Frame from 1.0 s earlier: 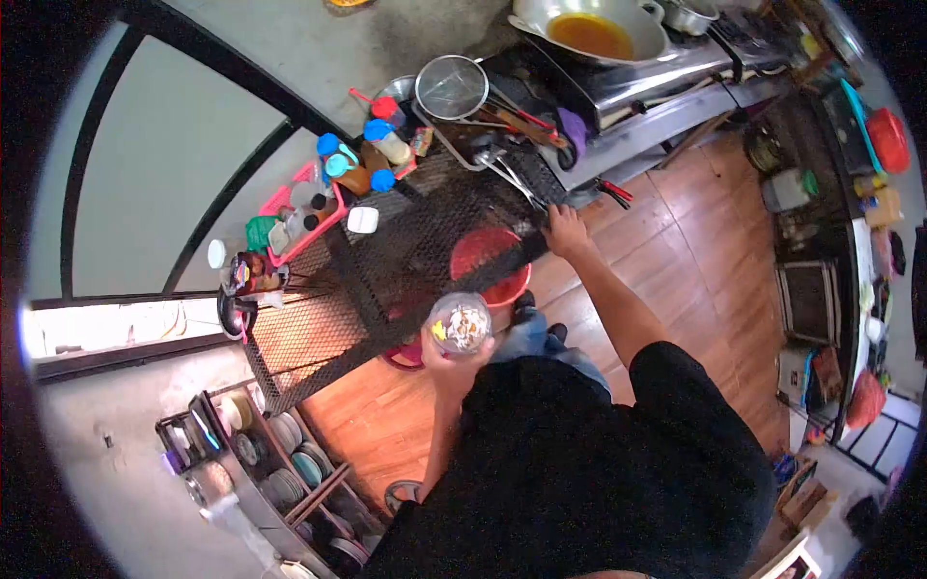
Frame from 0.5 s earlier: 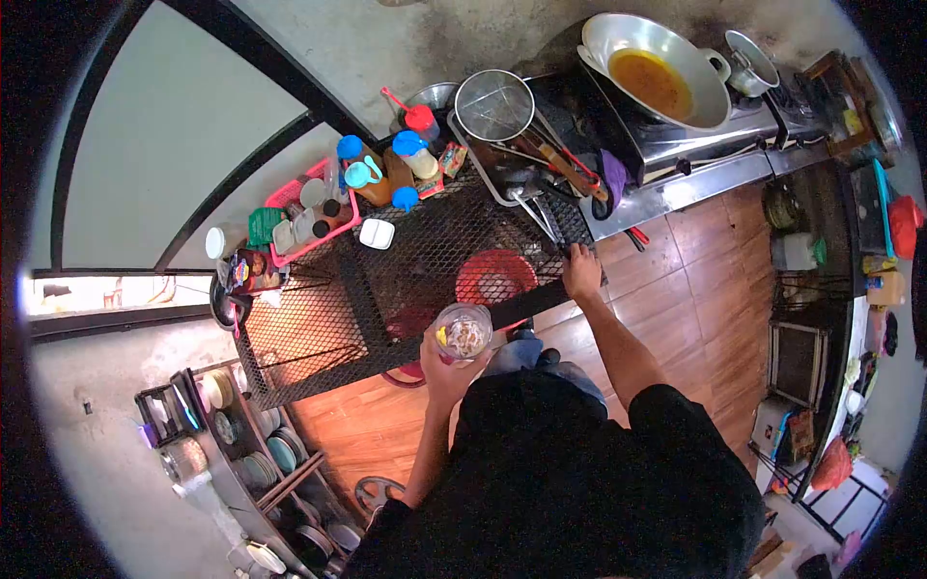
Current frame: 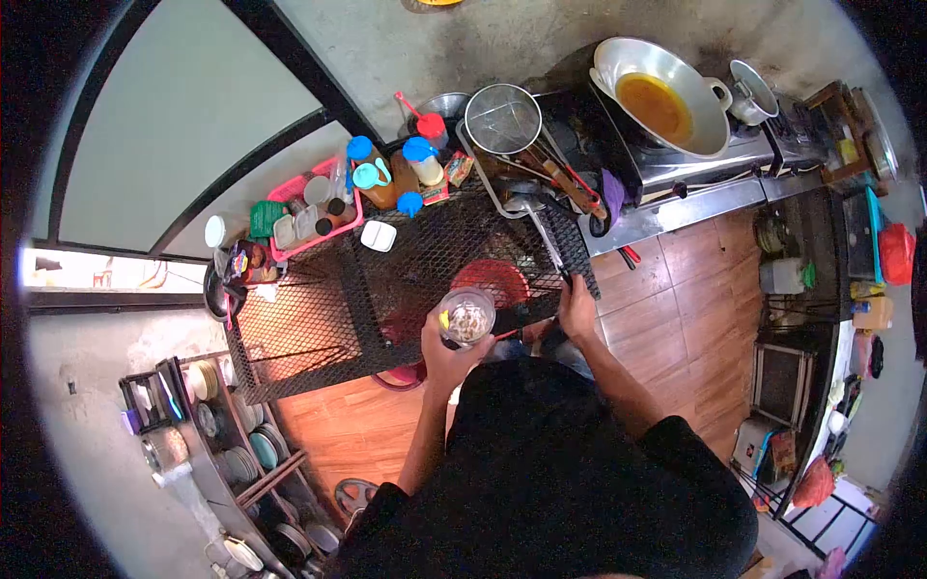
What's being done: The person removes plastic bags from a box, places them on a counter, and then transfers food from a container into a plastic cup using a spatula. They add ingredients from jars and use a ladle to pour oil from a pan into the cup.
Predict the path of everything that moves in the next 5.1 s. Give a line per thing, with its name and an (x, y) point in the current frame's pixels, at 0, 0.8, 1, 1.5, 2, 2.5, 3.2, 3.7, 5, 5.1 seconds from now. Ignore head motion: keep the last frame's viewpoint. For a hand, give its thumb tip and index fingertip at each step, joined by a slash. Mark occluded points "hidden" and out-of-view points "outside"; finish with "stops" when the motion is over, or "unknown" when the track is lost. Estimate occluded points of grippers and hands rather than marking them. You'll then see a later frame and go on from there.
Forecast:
clear plastic cup of ingredients: (466, 316) (549, 250) (582, 237) (599, 234) (595, 229) (608, 214) (630, 167) (630, 160) (581, 233) (584, 241)
metal ladle with black handle: (535, 224) (701, 114) (692, 120) (685, 128) (692, 125) (693, 124) (693, 134) (693, 130) (685, 126) (707, 155)
left hand: (486, 335)/(452, 307) (575, 270)/(537, 238) (605, 257)/(572, 224) (618, 254)/(590, 221) (618, 249)/(580, 219) (622, 234)/(598, 204) (645, 189)/(619, 154) (645, 182)/(619, 148) (608, 247)/(571, 227) (608, 252)/(571, 234)
right hand: (563, 284)/(569, 278) (734, 175)/(736, 171) (723, 164)/(728, 159) (716, 165)/(720, 164) (725, 164)/(727, 161) (730, 165)/(730, 166) (753, 193)/(753, 194) (759, 198)/(759, 194) (703, 166)/(711, 154) (708, 161)/(719, 151)

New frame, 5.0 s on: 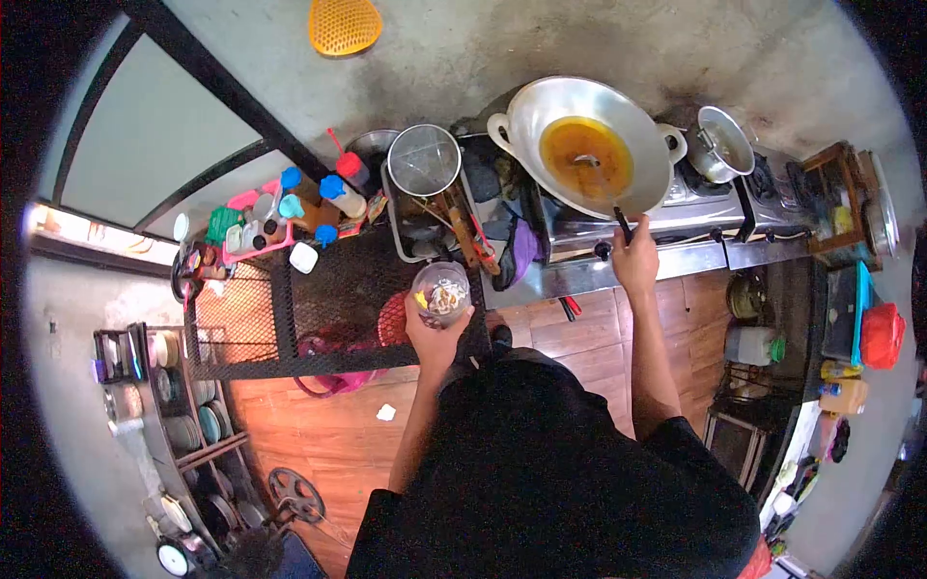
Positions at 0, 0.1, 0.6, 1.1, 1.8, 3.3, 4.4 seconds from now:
clear plastic cup of ingredients: (440, 294) (439, 302) (474, 335) (606, 500) outside outside outside
metal ladle with black handle: (603, 181) (621, 218) hidden hidden hidden hidden hidden
left hand: (468, 311)/(432, 286) (465, 317)/(426, 294) (489, 357)/(454, 312) (578, 515)/(623, 485) outside outside outside
right hand: (618, 230)/(633, 216) (621, 226)/(640, 214) (472, 385)/(501, 308) (581, 500)/(624, 500) outside outside outside

